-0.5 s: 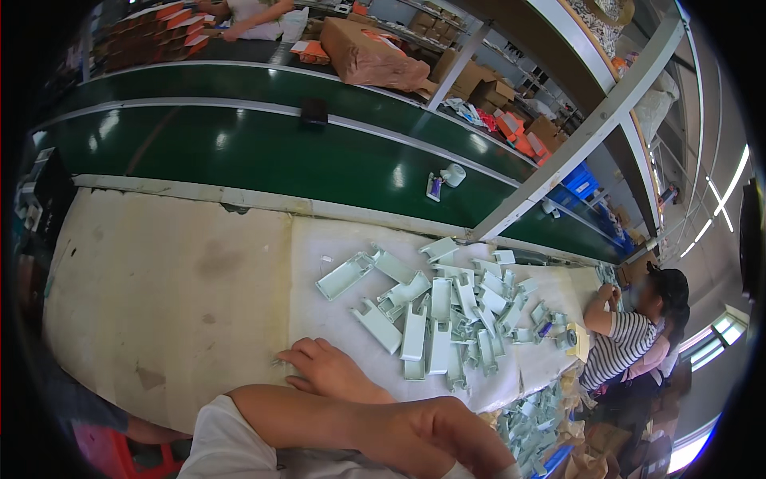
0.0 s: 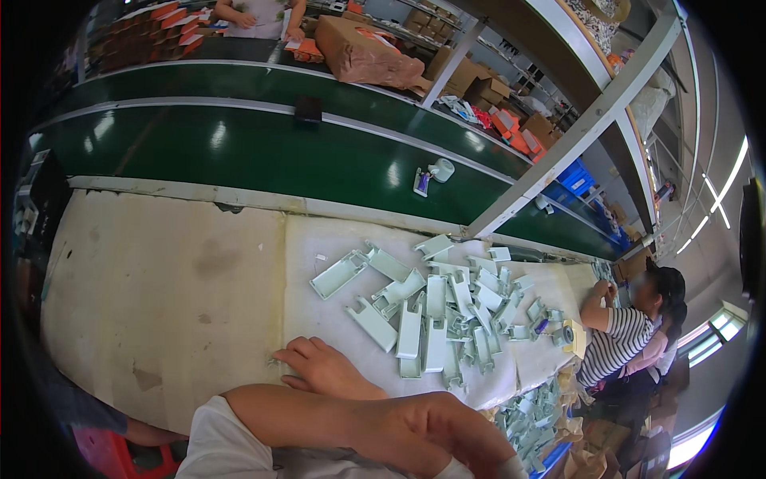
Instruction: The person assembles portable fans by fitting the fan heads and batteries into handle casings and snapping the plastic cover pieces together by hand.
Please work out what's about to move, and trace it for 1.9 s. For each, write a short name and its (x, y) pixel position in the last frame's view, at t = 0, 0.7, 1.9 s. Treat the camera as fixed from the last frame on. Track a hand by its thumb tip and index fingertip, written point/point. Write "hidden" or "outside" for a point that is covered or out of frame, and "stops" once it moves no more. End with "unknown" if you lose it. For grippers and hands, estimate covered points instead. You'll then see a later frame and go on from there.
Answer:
mint green fan head with open handle and purple battery: (432, 176) (432, 176) (368, 175)
left hand: outside/(520, 475) (456, 375)/(480, 364) (316, 280)/(332, 288)
right hand: (291, 380)/(280, 354) (315, 372)/(297, 355) (393, 191)/(395, 180)

